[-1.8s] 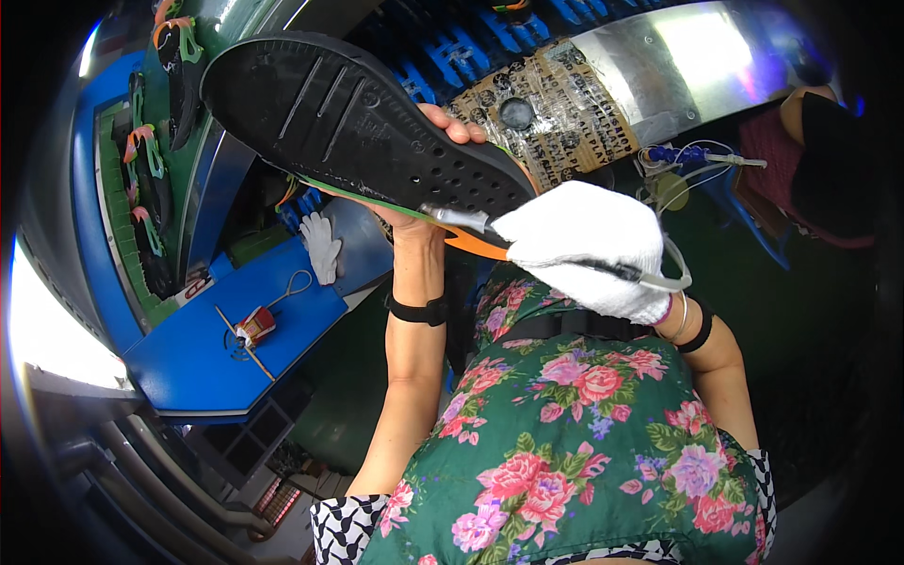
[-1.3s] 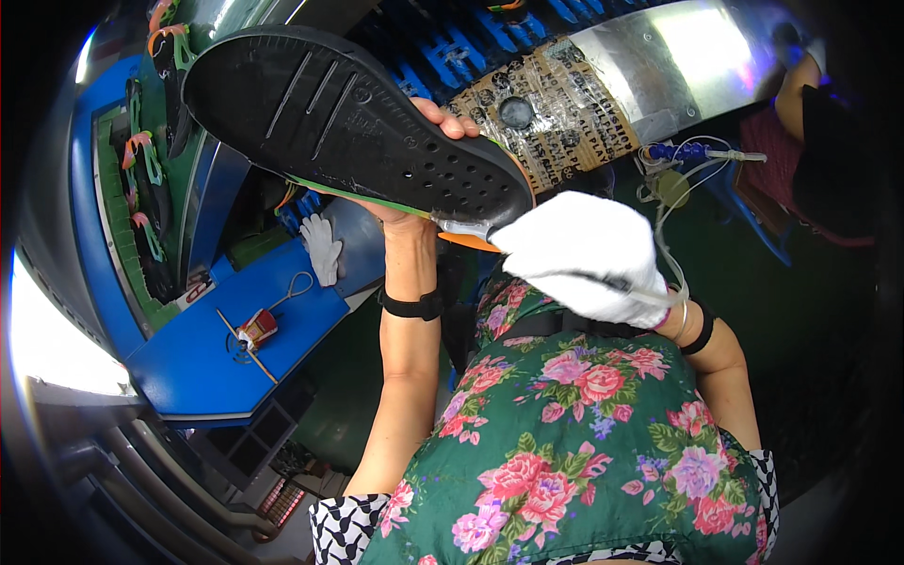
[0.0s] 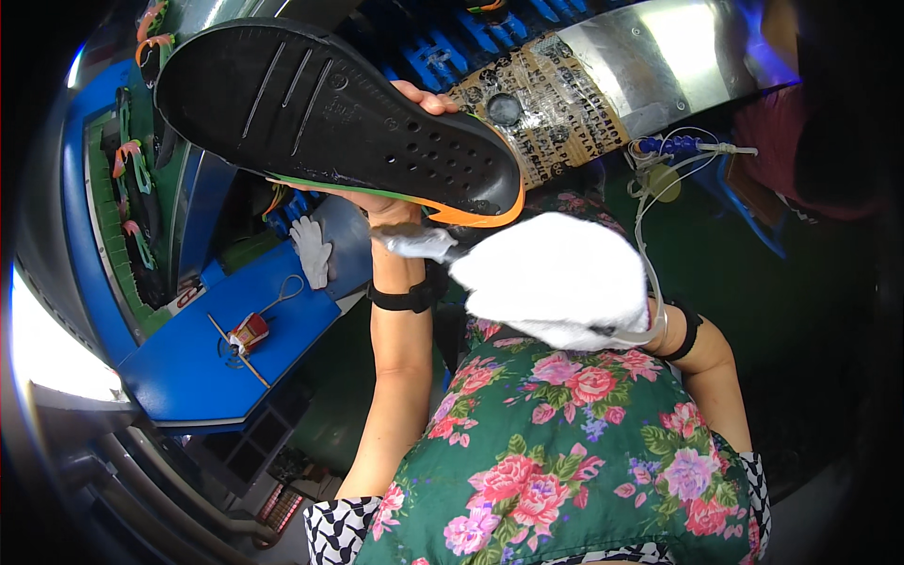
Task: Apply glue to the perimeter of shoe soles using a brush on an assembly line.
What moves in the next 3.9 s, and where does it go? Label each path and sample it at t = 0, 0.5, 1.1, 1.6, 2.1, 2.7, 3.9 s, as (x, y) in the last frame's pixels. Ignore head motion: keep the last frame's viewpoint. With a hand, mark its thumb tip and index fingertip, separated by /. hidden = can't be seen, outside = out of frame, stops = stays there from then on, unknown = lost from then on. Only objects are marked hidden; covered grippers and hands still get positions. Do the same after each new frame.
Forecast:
black sole with orange and green trim: (339, 120) (343, 127) (395, 108) (469, 90) (508, 43) (512, 43) (512, 58)
glue brush with feed tube: (463, 257) (519, 229) (534, 216) (557, 180) (579, 142) (570, 144) (573, 153)
left hand: (287, 181)/(400, 90) (294, 180)/(407, 96) (283, 150)/(427, 67) (376, 56)/(491, 37) (406, 264)/(417, 149) (466, 248)/(454, 141) (164, 132)/(262, 19)
right hand: (503, 306)/(471, 299) (543, 269)/(535, 260) (550, 230)/(544, 213) (589, 169)/(537, 134) (582, 149)/(567, 83) (605, 138)/(565, 91) (616, 142)/(567, 100)

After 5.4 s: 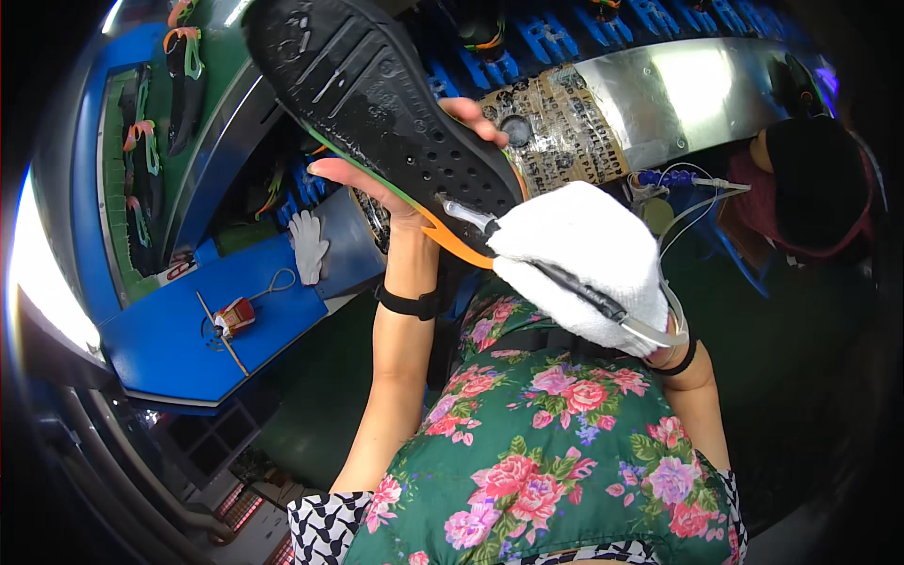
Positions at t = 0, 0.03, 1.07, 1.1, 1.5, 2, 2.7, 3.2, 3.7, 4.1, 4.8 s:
black sole with orange and green trim: (388, 120) (383, 120) (358, 113) (356, 113) (352, 104) (367, 98) (477, 102) (530, 102) (542, 161) (505, 133) (489, 149)
glue brush with feed tube: (506, 234) (509, 235) (531, 238) (535, 230) (522, 242) (528, 214) (509, 239) (512, 231) (501, 245) (561, 155) (546, 174)
left hand: (309, 180)/(419, 66) (307, 187)/(409, 66) (299, 222)/(438, 90) (299, 222)/(441, 91) (296, 213)/(446, 95) (288, 190)/(431, 77) (334, 125)/(515, 84) (432, 76)/(541, 111) (523, 106)/(551, 147) (456, 114)/(530, 118) (426, 187)/(501, 149)
right hand: (517, 266)/(506, 237) (518, 270)/(507, 243) (545, 287)/(535, 259) (550, 278)/(544, 251) (545, 280)/(541, 251) (546, 256)/(534, 235) (530, 276)/(517, 256) (530, 270)/(510, 256) (524, 281)/(510, 270) (576, 183)/(572, 156) (566, 206)/(561, 187)

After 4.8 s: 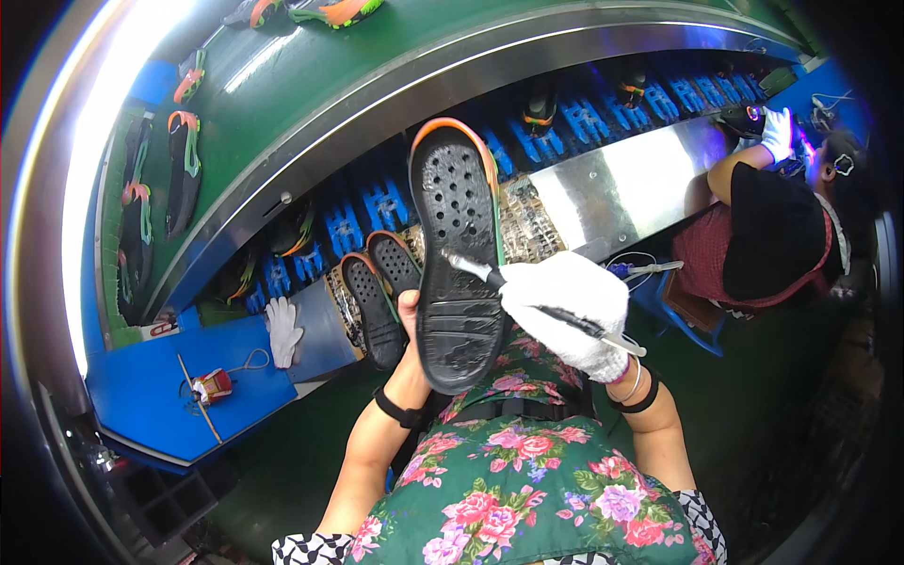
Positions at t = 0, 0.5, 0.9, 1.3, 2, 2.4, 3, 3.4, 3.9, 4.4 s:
black sole with orange and green trim: (458, 257) (458, 250) (457, 233) (432, 228) (399, 230) (398, 231) (417, 235) (443, 237) (480, 249) (464, 238)
glue brush with feed tube: (503, 281) (474, 222) (452, 259) (437, 289) (451, 328) (464, 314) (456, 356) (452, 373) (463, 350) (458, 359)
left hand: (405, 288)/(468, 257) (425, 278)/(489, 255) (420, 267)/(490, 253) (384, 251)/(473, 216) (358, 244)/(448, 200) (345, 245)/(433, 196) (346, 245)/(452, 204) (380, 232)/(459, 218) (420, 236)/(455, 239) (408, 231)/(456, 229)
right hand: (517, 304)/(514, 291) (499, 297)/(478, 262) (480, 314)/(455, 281) (471, 316)/(453, 294) (476, 344)/(466, 328) (478, 347)/(470, 332) (476, 368)/(468, 356) (475, 387)/(459, 377) (487, 381)/(465, 367) (478, 361)/(472, 350)

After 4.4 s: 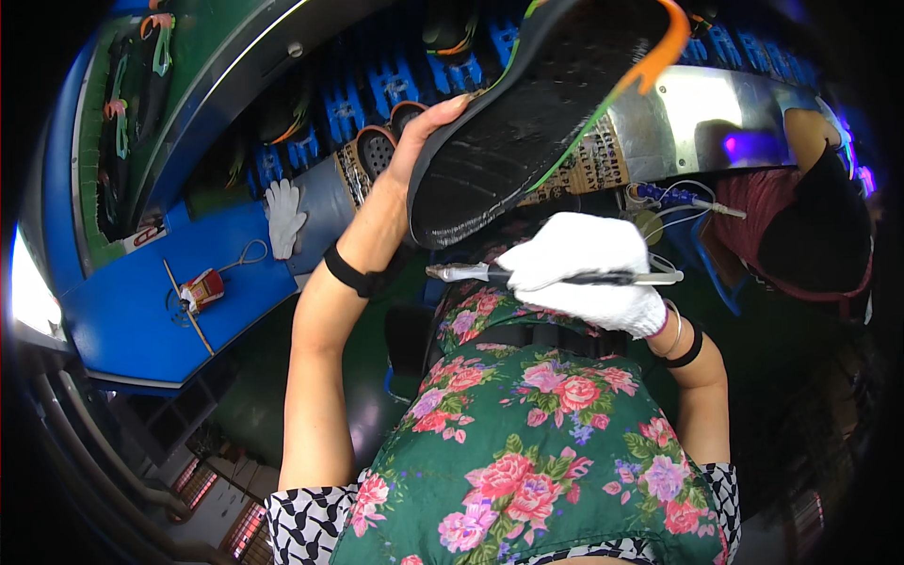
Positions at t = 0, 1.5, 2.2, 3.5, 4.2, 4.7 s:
black sole with orange and green trim: (537, 113) (379, 185) (398, 189) (399, 201) stops
black sole with orange and green trim: hidden hidden hidden (304, 16) (491, 156) (524, 128)
glue brush with feed tube: (506, 275) (606, 182) (572, 166) (628, 159) (570, 142) (521, 140)
left hand: (448, 96)/(513, 102) (342, 206)/(412, 179) (383, 241)/(412, 239) (319, 98)/(277, 59) (389, 154)/(478, 103) (416, 168)/(524, 136)
right hand: (532, 281)/(528, 266) (625, 187)/(619, 165) (597, 170)/(585, 152) (647, 173)/(635, 141) (587, 186)/(602, 161) (568, 196)/(573, 180)

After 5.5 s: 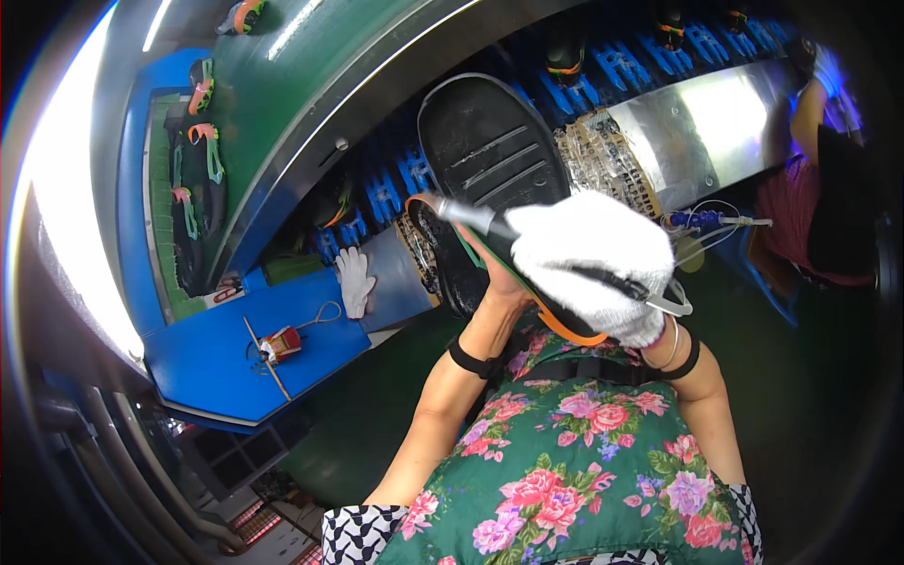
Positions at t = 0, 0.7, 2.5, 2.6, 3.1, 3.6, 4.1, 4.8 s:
black sole with orange and green trim: (506, 191) (482, 215) (410, 191) (411, 190) (404, 184) (417, 178) (424, 182) (424, 187)
glue brush with feed tube: (506, 229) (524, 225) (535, 285) (535, 285) (541, 282) (545, 287) (528, 296) (556, 296)
left hand: (463, 230)/(530, 200) (424, 222)/(509, 181) (357, 239)/(472, 177) (360, 233)/(473, 175) (413, 198)/(478, 170) (362, 228)/(479, 166) (372, 240)/(482, 162) (430, 197)/(482, 170)
right hand: (539, 269)/(521, 242) (542, 281)/(523, 259) (553, 310)/(550, 297) (554, 310)/(552, 297) (562, 311)/(555, 294) (562, 328)/(543, 312) (543, 337)/(528, 323) (573, 325)/(572, 309)

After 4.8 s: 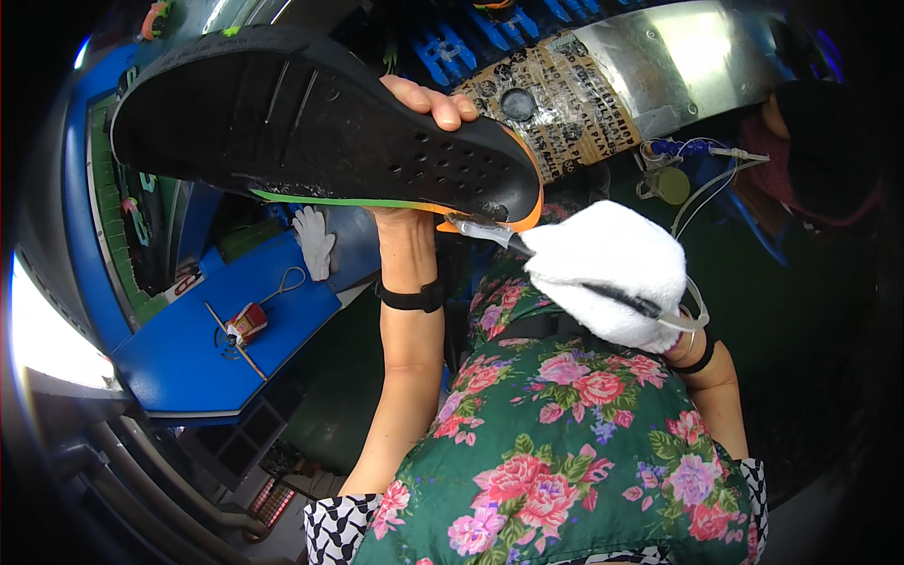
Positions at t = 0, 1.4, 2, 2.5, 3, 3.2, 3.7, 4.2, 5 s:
black sole with orange and green trim: (339, 130) (355, 116) (360, 117) (370, 104) (380, 97) (380, 98) (381, 95) (399, 95) (476, 107)
glue brush with feed tube: (523, 244) (535, 238) (540, 227) (533, 214) (548, 211) (556, 232) (550, 224) (544, 268) (544, 237)
left hand: (348, 141)/(411, 96) (353, 147)/(439, 90) (352, 139)/(436, 90) (345, 132)/(451, 84) (342, 133)/(458, 82) (342, 128)/(456, 83) (340, 130)/(456, 80) (319, 143)/(465, 89) (418, 56)/(480, 38)
right hand: (548, 278)/(544, 261) (551, 286)/(538, 275) (562, 261)/(560, 248) (551, 254)/(547, 230) (563, 244)/(561, 224) (576, 247)/(574, 226) (573, 247)/(568, 230) (571, 287)/(566, 266) (573, 267)/(566, 251)

